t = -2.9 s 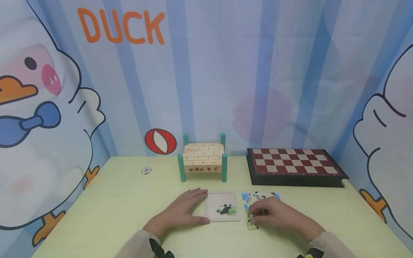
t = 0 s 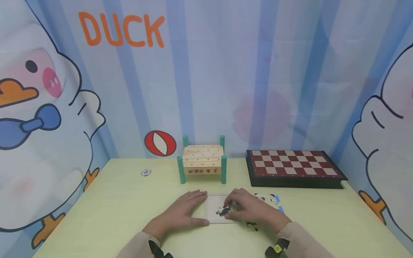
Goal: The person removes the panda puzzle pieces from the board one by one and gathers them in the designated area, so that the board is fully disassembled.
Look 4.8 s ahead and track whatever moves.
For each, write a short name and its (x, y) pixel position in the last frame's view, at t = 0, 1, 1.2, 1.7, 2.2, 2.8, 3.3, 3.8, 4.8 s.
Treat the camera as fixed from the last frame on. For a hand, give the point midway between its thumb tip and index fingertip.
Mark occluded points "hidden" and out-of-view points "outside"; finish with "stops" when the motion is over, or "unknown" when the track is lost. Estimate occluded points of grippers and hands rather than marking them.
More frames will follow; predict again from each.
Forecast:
mostly black panda puzzle piece: (223, 211) (221, 212) (220, 211) (222, 208) (237, 211) (265, 219) (267, 224) stops
right hand: (223, 205) (221, 202) (221, 201) (223, 199) (238, 200) (262, 208) (264, 213) stops

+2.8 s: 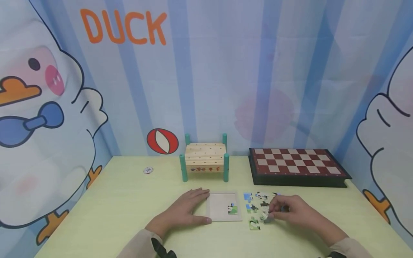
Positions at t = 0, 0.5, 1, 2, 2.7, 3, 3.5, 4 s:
right hand: (264, 207) (267, 212) (268, 214) (267, 211) (266, 206) (260, 203) (233, 197) (231, 203)

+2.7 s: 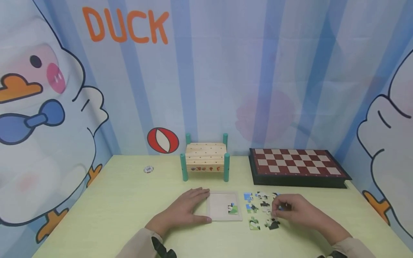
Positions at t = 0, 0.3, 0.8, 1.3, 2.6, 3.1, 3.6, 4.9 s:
green and white panda puzzle piece: (233, 209) (233, 209) (233, 209) (232, 209) (231, 209) (231, 210) (235, 208) (291, 225)
right hand: (266, 206) (260, 203) (233, 197) (231, 203) (229, 202) (229, 202) (232, 200) (284, 215)

